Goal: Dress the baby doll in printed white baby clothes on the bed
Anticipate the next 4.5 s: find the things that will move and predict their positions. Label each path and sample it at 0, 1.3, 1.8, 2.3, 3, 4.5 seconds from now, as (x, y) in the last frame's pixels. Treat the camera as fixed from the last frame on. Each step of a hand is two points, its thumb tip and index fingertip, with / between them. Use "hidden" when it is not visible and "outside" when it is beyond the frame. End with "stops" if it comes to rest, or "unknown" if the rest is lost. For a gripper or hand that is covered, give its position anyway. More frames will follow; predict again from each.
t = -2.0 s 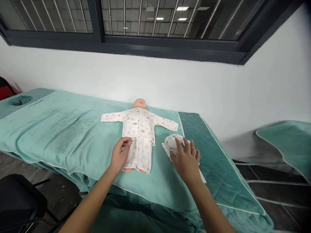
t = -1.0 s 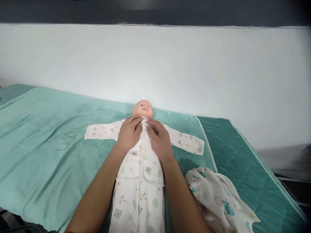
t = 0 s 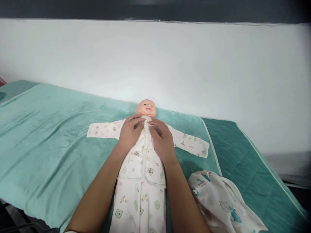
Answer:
left hand: (142, 123)/(147, 121) (143, 132)/(146, 132) (145, 134)/(149, 131) (146, 135)/(149, 133) (146, 135)/(147, 132) (146, 155)/(146, 154)
right hand: (152, 127)/(148, 124) (155, 130)/(152, 124) (157, 141)/(149, 138) (156, 141)/(146, 137) (152, 142)/(142, 134) (147, 153)/(147, 153)

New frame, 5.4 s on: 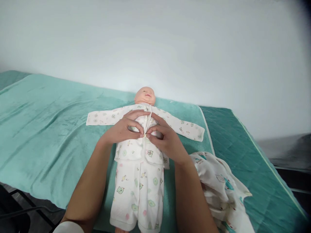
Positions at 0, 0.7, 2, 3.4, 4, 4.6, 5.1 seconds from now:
baby doll with white cloth body: (142, 142) (142, 142) (142, 142) (142, 142) (142, 142) (148, 137) (145, 144)
white printed baby shirt: (144, 133) (144, 133) (144, 133) (116, 133) (115, 135) (120, 133) (120, 140)
left hand: (144, 135)/(145, 138) (146, 136)/(144, 136) (146, 136)/(145, 137) (112, 111)/(118, 107) (111, 111)/(114, 108) (105, 113)/(107, 107) (121, 116)/(123, 109)
right hand: (148, 135)/(147, 136) (149, 132)/(148, 137) (149, 130)/(154, 134) (161, 114)/(157, 108) (115, 119)/(119, 118) (126, 108)/(130, 105) (139, 108)/(136, 106)

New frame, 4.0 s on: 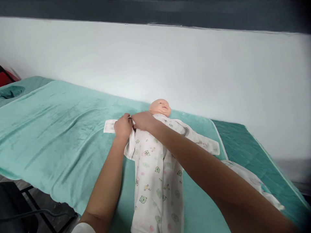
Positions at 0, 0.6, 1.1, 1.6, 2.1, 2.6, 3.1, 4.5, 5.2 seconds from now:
baby doll with white cloth body: (157, 152) (165, 148) (162, 154) (162, 153) (162, 153) (152, 143) (151, 140) (164, 149) (164, 144)
white printed baby shirt: (130, 142) (136, 141) (135, 148) (186, 153) (185, 150) (185, 147) (185, 148) (191, 157) (191, 157)
white printed baby pants: (158, 184) (158, 184) (158, 184) (158, 184) (158, 184) (158, 184) (158, 184) (158, 184) (157, 174)
left hand: (128, 119)/(130, 117) (122, 120)/(124, 115) (137, 124)/(139, 118) (136, 124)/(137, 119) (193, 137)/(191, 136) (184, 130)/(183, 127) (183, 132)/(183, 129) (181, 126)/(177, 122) (159, 128)/(154, 122)
right hand: (131, 127)/(136, 126) (145, 117)/(149, 115) (158, 119)/(154, 117) (191, 134)/(184, 126) (192, 132)/(185, 126) (196, 132)/(193, 125) (195, 131)/(190, 132) (187, 126)/(185, 117) (164, 133)/(167, 122)

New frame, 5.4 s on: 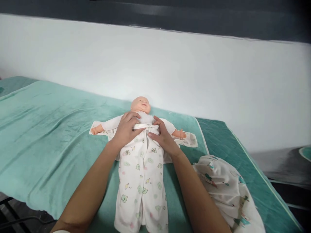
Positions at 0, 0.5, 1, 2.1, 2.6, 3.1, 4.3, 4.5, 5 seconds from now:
white printed baby pants: (141, 176) (141, 177) (139, 178) (137, 187) (140, 168) (141, 169) (133, 204) outside hidden
left hand: (145, 128)/(139, 128) (136, 127)/(133, 129) (128, 129)/(132, 128) (127, 158)/(126, 157) (130, 141)/(131, 138) (134, 176)/(128, 172) outside/(118, 224) outside unknown
right hand: (148, 134)/(152, 125) (167, 133)/(165, 140) (151, 153)/(160, 158) (149, 178)/(160, 187) (146, 159)/(153, 158) (150, 154)/(153, 156) (141, 230)/(151, 219) outside unknown

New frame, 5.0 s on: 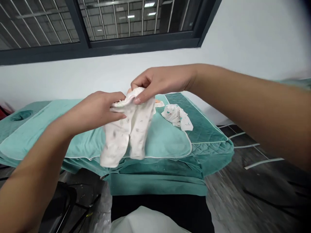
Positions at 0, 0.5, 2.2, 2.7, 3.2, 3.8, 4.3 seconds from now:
baby doll with white cloth body: hidden hidden (136, 105) (126, 101) (102, 106) (94, 107) (94, 107)
white printed baby shirt: (158, 104) (158, 104) (158, 104) (158, 104) (158, 104) (158, 104) (142, 110)
white printed baby pants: (128, 126) (133, 126) (122, 126) (122, 126) (122, 126) (122, 126) (129, 115)
left hand: (119, 105)/(113, 104) (114, 107)/(100, 105) (133, 102)/(134, 104) (123, 102)/(126, 105) (95, 107)/(98, 111) (88, 108)/(86, 110) (132, 115)/(134, 114)

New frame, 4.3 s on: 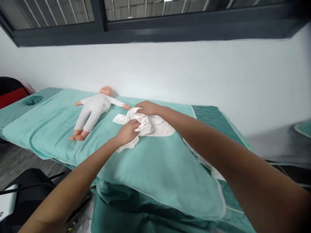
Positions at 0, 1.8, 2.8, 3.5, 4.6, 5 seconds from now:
white printed baby shirt: (155, 124) (140, 144) (16, 211) outside hidden hidden
white printed baby pants: (135, 129) (137, 138) (14, 209) outside hidden hidden
white baby garment with teal print: (207, 164) (207, 164) (207, 164) (207, 164) (207, 164) (211, 150)
left hand: (139, 131)/(143, 131) (133, 139)/(131, 122) (10, 219)/(4, 214) (53, 196)/(41, 185) (190, 145)/(189, 137) (194, 136)/(186, 137)
right hand: (138, 112)/(135, 112) (137, 128)/(135, 128) (137, 137)/(137, 136) (145, 176)/(143, 174) unknown

